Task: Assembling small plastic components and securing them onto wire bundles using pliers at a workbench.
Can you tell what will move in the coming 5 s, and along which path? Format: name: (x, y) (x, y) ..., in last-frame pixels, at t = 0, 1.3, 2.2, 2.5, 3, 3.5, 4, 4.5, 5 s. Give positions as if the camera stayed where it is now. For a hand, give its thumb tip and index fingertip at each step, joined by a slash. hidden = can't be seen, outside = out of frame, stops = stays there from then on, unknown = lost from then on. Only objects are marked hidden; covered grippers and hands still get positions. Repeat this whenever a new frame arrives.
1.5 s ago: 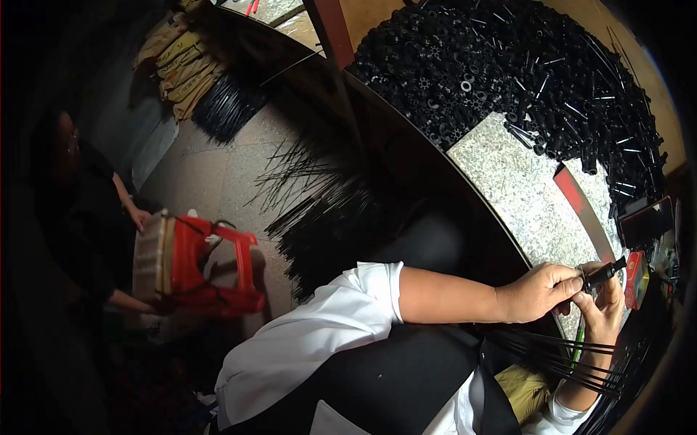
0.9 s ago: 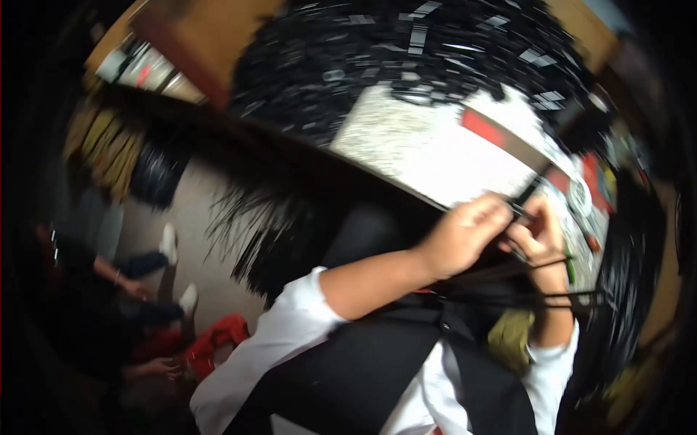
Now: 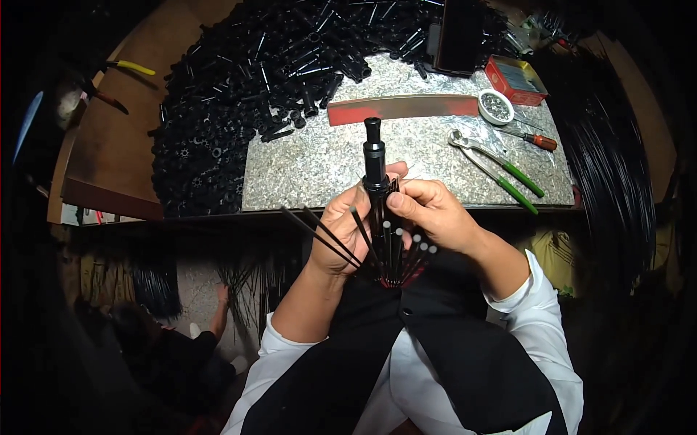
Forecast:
black umbrella rib bundle with plastic runner: (379, 217) (444, 197) (307, 168) (296, 170) (282, 184) (285, 187) (253, 188) (254, 197) (266, 197)
left hand: (358, 189)/(393, 174) (401, 190)/(424, 171) (317, 183)/(315, 168) (316, 182)/(304, 167) (301, 190)/(289, 173) (305, 194)/(304, 171) (293, 190)/(276, 174) (297, 199)/(283, 193) (311, 202)/(301, 196)
right hand: (388, 196)/(385, 218) (439, 198)/(436, 194) (330, 190)/(349, 194) (323, 191)/(343, 197) (314, 204)/(329, 205) (314, 211)/(335, 213) (296, 209)/(308, 212) (302, 213)/(314, 213) (316, 218)/(320, 196)

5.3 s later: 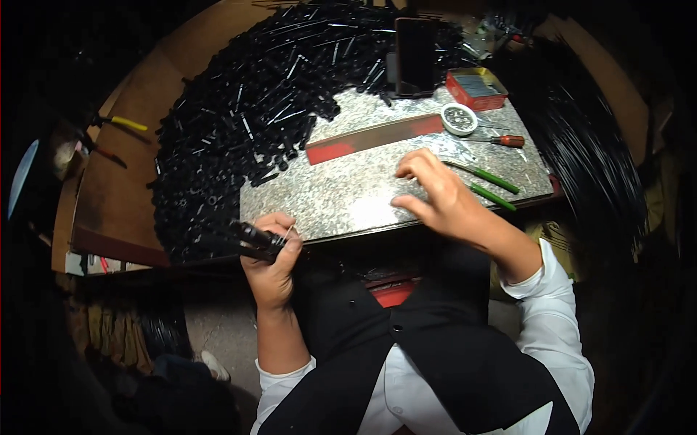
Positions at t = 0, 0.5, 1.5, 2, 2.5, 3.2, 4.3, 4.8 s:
black umbrella rib bundle with plastic runner: (253, 241) (268, 236) (287, 246) (306, 249) (308, 240) (315, 226) (305, 234) (313, 235)
green-handled pincer pliers: (477, 181) (463, 168) (379, 229) (390, 282) (386, 272) (394, 259) (386, 253) (394, 250)
left hand: (296, 237)/(280, 226) (311, 232)/(301, 236) (342, 275)/(316, 230) (358, 295)/(350, 252) (356, 286)/(350, 243) (363, 270)/(353, 232) (350, 273)/(332, 216) (357, 284)/(338, 221)
right hand: (401, 200)/(404, 176) (473, 183)/(487, 178) (419, 222)/(420, 211) (421, 313)/(420, 301) (416, 294)/(424, 298) (425, 291)/(426, 279) (415, 277)/(409, 262) (437, 273)/(420, 211)

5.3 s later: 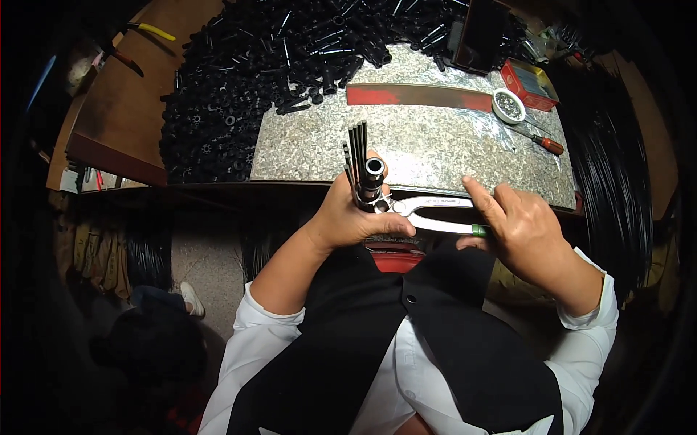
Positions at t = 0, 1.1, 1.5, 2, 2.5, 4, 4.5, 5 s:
black umbrella rib bundle with plastic runner: (366, 179) (337, 163) (337, 161) (348, 205) (344, 184) (366, 176) (378, 181) (372, 208)
green-handled pincer pliers: (436, 214) (450, 174) (439, 181) (429, 239) (438, 209) (429, 210) (438, 205) (500, 106)
left hand: (411, 237)/(373, 185) (377, 217)/(361, 182) (386, 203)/(358, 175) (379, 260)/(383, 192) (386, 243)/(393, 182) (408, 239)/(402, 182) (416, 228)/(405, 183) (412, 267)/(406, 190)
right hand: (471, 244)/(469, 179) (504, 169)/(507, 167) (498, 185)/(502, 182) (468, 276)/(481, 261) (484, 245)/(489, 214) (450, 234)/(440, 205) (457, 214)/(468, 208) (518, 125)/(519, 120)

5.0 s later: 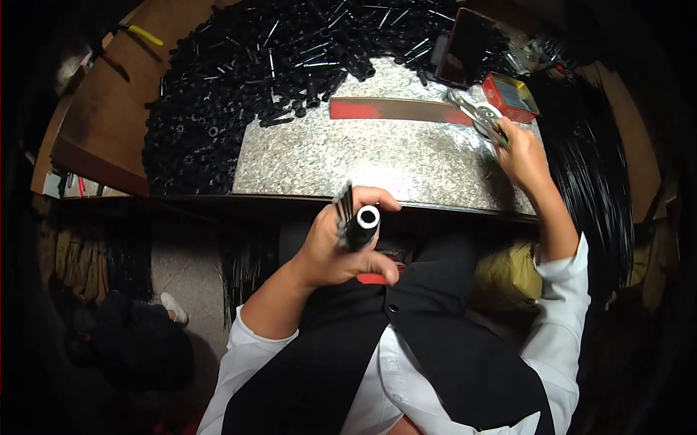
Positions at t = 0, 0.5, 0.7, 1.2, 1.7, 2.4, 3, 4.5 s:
black umbrella rib bundle with plastic runner: (356, 223) (347, 221) (342, 209) (336, 203) (351, 196) (363, 204) (353, 204) (308, 205)
green-handled pincer pliers: (481, 120) (469, 106) (474, 102) (478, 93) (454, 141) (423, 195) (401, 227) (399, 217)
left hand: (397, 279)/(389, 205) (393, 272)/(379, 195) (390, 257)/(373, 188) (386, 245)/(363, 183) (402, 238)/(373, 173) (404, 245)/(382, 182) (395, 244)/(380, 187) (358, 255)/(357, 200)
right hand: (498, 138)/(500, 133) (491, 123)/(492, 116) (490, 120)/(492, 112) (488, 112)/(490, 105) (433, 170)/(429, 173) (379, 220)/(379, 209) (377, 223)/(380, 207) (420, 220)/(391, 191)

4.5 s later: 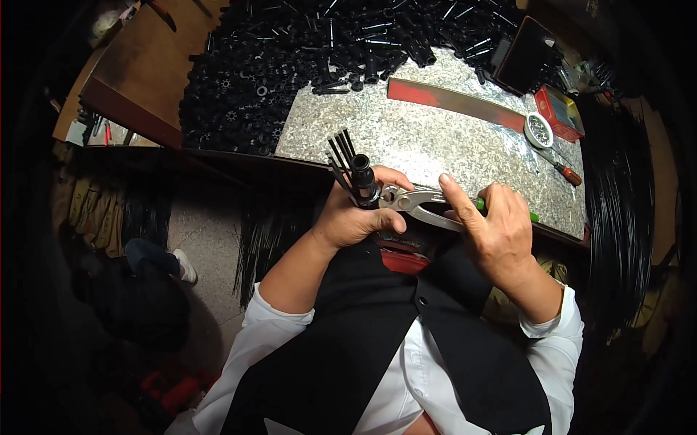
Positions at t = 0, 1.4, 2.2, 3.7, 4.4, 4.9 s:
black umbrella rib bundle with plastic runner: (357, 179) (303, 166) (495, 202) (439, 150) (431, 154) (428, 162)
green-handled pincer pliers: (441, 208) (472, 180) (525, 186) stops
small black notched plastic cap: hidden hidden hidden hidden (356, 66) (409, 79)
left hand: (403, 238)/(405, 184) (328, 157)/(324, 157) (406, 223)/(420, 242) (249, 75)/(248, 63) (348, 77)/(353, 52) (398, 103)/(411, 64)
right hand: (463, 214)/(443, 180) (470, 202)/(482, 156) (484, 213)/(487, 205) (456, 110)/(453, 113) (435, 133)/(432, 134) (431, 140)/(422, 140)

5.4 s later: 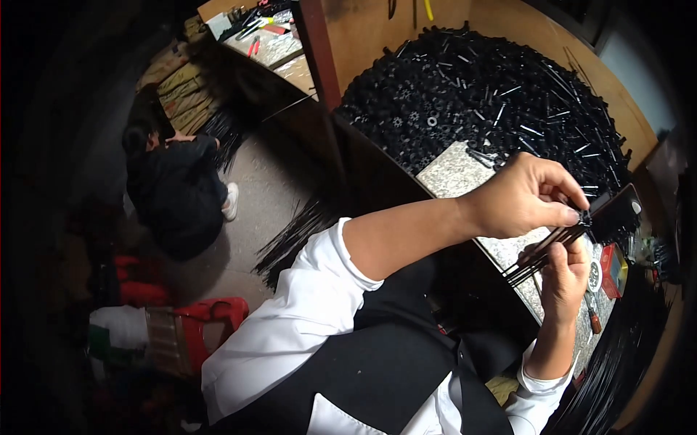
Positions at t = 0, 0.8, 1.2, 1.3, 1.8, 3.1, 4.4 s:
black umbrella rib bundle with plastic runner: (539, 256) (527, 251) (537, 255) (542, 251) (543, 237) (541, 251) (511, 233)
small black notched plastic cap: (583, 219) (567, 215) (564, 227) (568, 220) (563, 199) (564, 221) (525, 201)
left hand: (569, 217)/(581, 204) (555, 218)/(575, 202) (553, 227)/(573, 219) (557, 221)/(576, 208) (557, 203)/(572, 190) (554, 219)/(574, 217) (522, 215)/(538, 195)
right hand: (556, 240)/(547, 232) (536, 244)/(524, 243) (535, 252)/(527, 252) (540, 244)/(530, 245) (542, 231)/(530, 233) (539, 245)/(527, 248) (510, 226)/(518, 233)

